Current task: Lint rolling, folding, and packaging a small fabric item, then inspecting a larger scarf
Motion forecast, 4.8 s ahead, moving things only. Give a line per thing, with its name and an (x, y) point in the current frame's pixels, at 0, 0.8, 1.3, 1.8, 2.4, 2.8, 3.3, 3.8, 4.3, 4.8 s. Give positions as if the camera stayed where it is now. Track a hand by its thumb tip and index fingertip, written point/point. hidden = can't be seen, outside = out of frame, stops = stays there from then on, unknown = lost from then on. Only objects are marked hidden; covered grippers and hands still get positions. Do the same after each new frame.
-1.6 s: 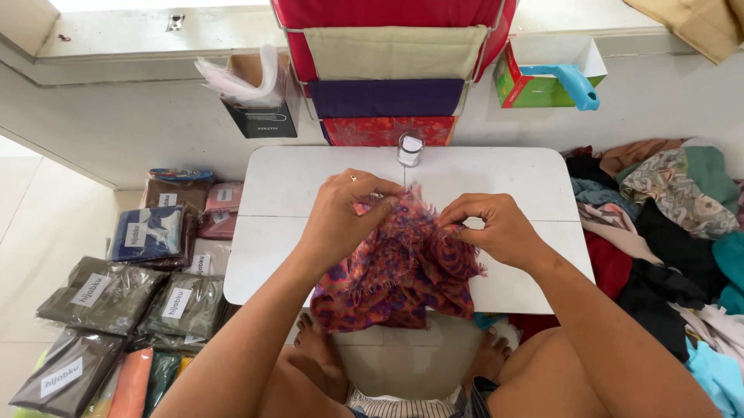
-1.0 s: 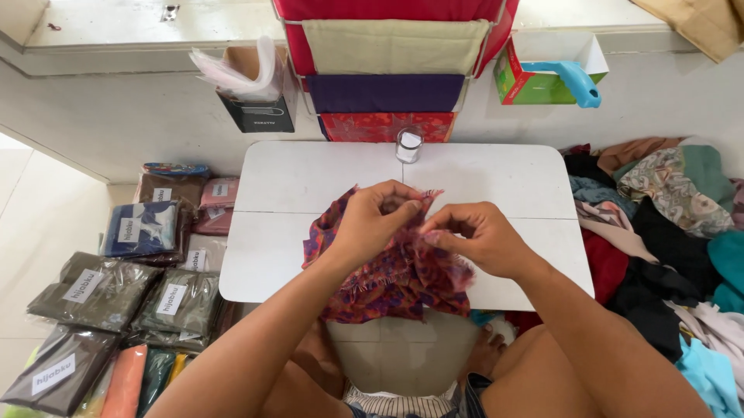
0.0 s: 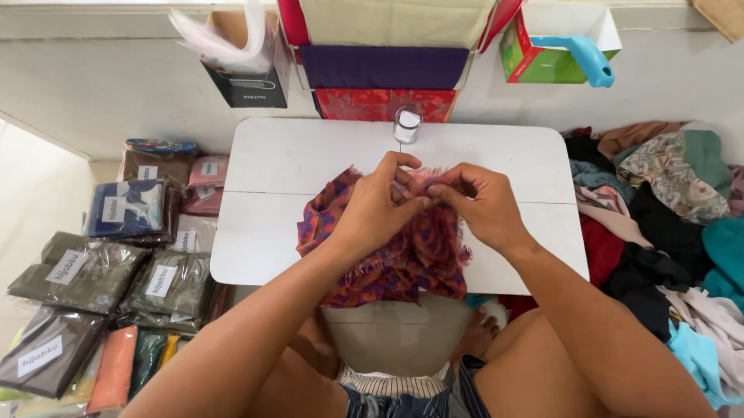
pink and purple patterned fringed scarf: (393, 255) (433, 226) (442, 241) (446, 240) (442, 197) (423, 206) (419, 205) (436, 223) (420, 231) (410, 214)
left hand: (425, 209)/(421, 172) (320, 168)/(330, 152) (343, 260)/(369, 246) (390, 342)/(357, 319) (283, 202)/(266, 192) (226, 172)/(225, 171) (204, 139)/(185, 110) (368, 130)/(358, 69) (458, 197)/(456, 175) (433, 130)/(423, 133)
right hand: (433, 190)/(438, 188) (637, 135)/(635, 135) (646, 122)/(641, 123) (638, 125)/(633, 124) (698, 97)/(687, 103) (702, 97)/(701, 107) (653, 103)/(659, 102) (515, 139)/(516, 132) (450, 169)/(455, 171) (455, 194)/(454, 178)

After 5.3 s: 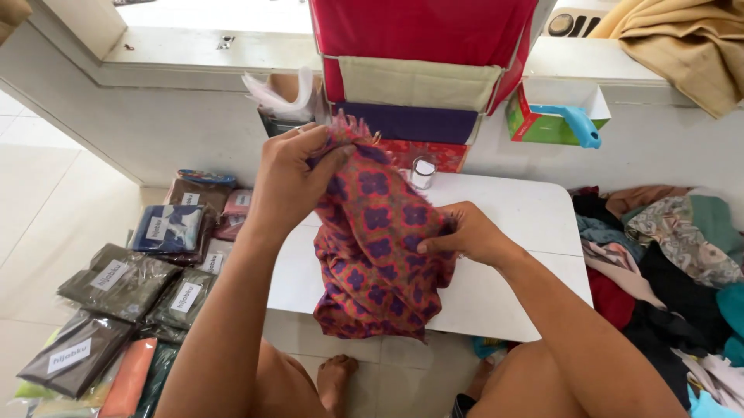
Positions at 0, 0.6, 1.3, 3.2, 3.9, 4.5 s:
pink and purple patterned fringed scarf: (374, 242) (375, 237) (347, 226) (355, 252) (407, 280) (380, 249)
left hand: (352, 154)/(328, 171) (324, 162)/(293, 184) (249, 136)/(249, 133) (98, 182)/(124, 173) (441, 238)/(448, 234) (340, 154)/(348, 159)
right hand: (422, 253)/(419, 237) (441, 264)/(437, 249) (439, 275)/(445, 273) (542, 240)/(555, 234) (455, 264)/(449, 228) (491, 306)/(492, 294)

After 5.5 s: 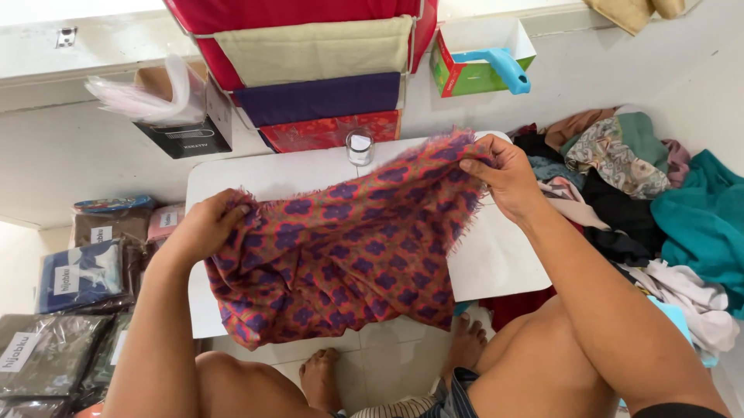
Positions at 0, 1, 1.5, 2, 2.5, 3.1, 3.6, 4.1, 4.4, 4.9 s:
pink and purple patterned fringed scarf: (343, 250) (337, 281) (341, 282) (341, 283) (338, 282) (338, 284) (339, 285) (337, 285) (340, 269) (352, 256)
left hand: (245, 211)/(244, 206) (376, 235)/(381, 229) (380, 246)/(388, 240) (377, 248)/(387, 242) (371, 247)/(380, 240) (372, 248)/(381, 243) (373, 250)/(384, 243) (365, 243)/(376, 239) (299, 204)/(310, 197) outside/(15, 222)
right hand: (464, 166)/(475, 156) (417, 227)/(399, 181) (403, 229)/(394, 191) (408, 213)/(407, 177) (409, 206)/(406, 192) (411, 196)/(410, 178) (413, 188)/(413, 178) (414, 241)/(406, 225) (462, 199)/(452, 191) (654, 158)/(662, 150)

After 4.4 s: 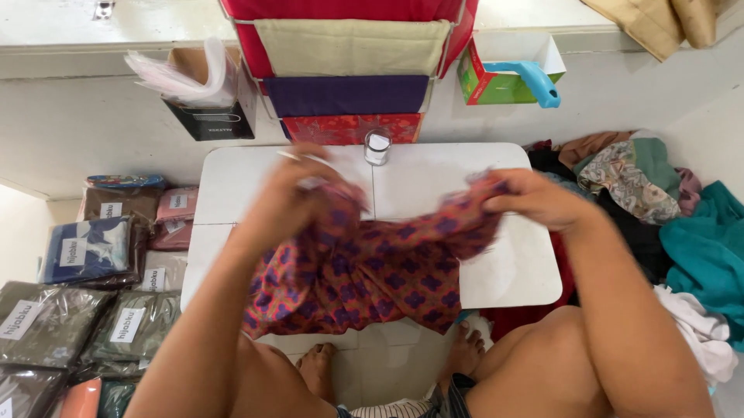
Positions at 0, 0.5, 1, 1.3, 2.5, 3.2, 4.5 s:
pink and purple patterned fringed scarf: (360, 265) (372, 253) (366, 246) (368, 267) (367, 257) (393, 268) (368, 270)
left hand: (326, 197)/(338, 191) (17, 200)/(39, 191) (24, 184)/(37, 173) (168, 187)/(176, 177) (68, 201)/(72, 195) (328, 203)/(329, 209) (368, 225)/(371, 223)
right hand: (487, 205)/(478, 197) (681, 180)/(689, 172) (690, 158)/(687, 156) (571, 172)/(565, 166) (682, 155)/(662, 158) (462, 210)/(463, 200) (384, 212)/(373, 233)

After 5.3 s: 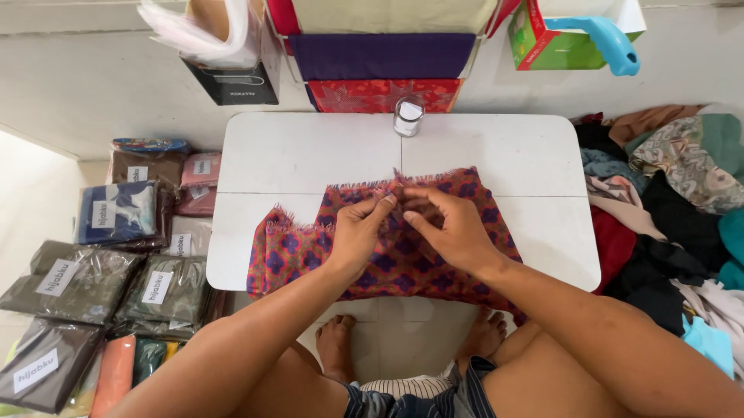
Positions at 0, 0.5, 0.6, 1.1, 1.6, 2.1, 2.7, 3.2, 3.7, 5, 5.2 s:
pink and purple patterned fringed scarf: (393, 250) (391, 253) (393, 255) (403, 277) (248, 317) (329, 272) (357, 271) (349, 237) (370, 231) (364, 258) (360, 250)
left hand: (390, 198)/(388, 222) (393, 194)/(393, 212) (400, 203)/(397, 217) (419, 357)/(431, 343) outside outside (37, 82)/(34, 69) (109, 89)/(108, 81) (114, 115)/(114, 109) (128, 137)/(129, 130) (126, 138)/(127, 131)
right hand: (407, 218)/(399, 193) (407, 219)/(399, 211) (422, 206)/(411, 198) (417, 246)/(436, 282) (424, 280)/(477, 291) (577, 268)/(599, 244) (645, 279)/(641, 246) (550, 260)/(555, 255) (585, 242)/(596, 215) (560, 298)/(561, 273) (568, 301)/(563, 288)

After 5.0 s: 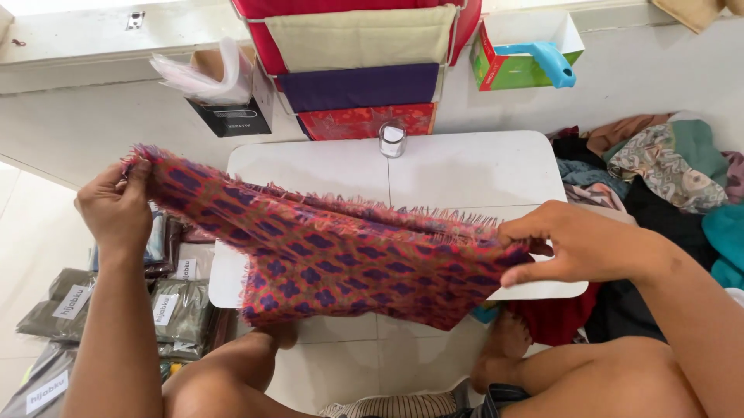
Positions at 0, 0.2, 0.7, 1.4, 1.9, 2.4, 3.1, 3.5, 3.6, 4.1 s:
pink and purple patterned fringed scarf: (337, 255) (333, 248) (333, 254) (329, 252) (324, 250) (327, 247) (357, 250) (356, 248) (355, 245) (379, 256)
left hand: (142, 163)/(143, 158) (141, 164)/(141, 158) (130, 162)/(129, 154) (130, 161)/(128, 155) (120, 168)/(117, 161) (121, 168)/(119, 162) (136, 203)/(135, 197) (135, 202)/(133, 193) (141, 207)/(139, 192) (166, 224)/(171, 206)
right hand: (507, 281)/(510, 261) (509, 281)/(508, 272) (502, 298)/(514, 292) (492, 276)/(515, 289) (503, 260)/(500, 246) (512, 251)/(526, 236) (543, 212)/(549, 204) (536, 221)/(545, 199) (537, 212)/(545, 190) (559, 209)/(554, 179)

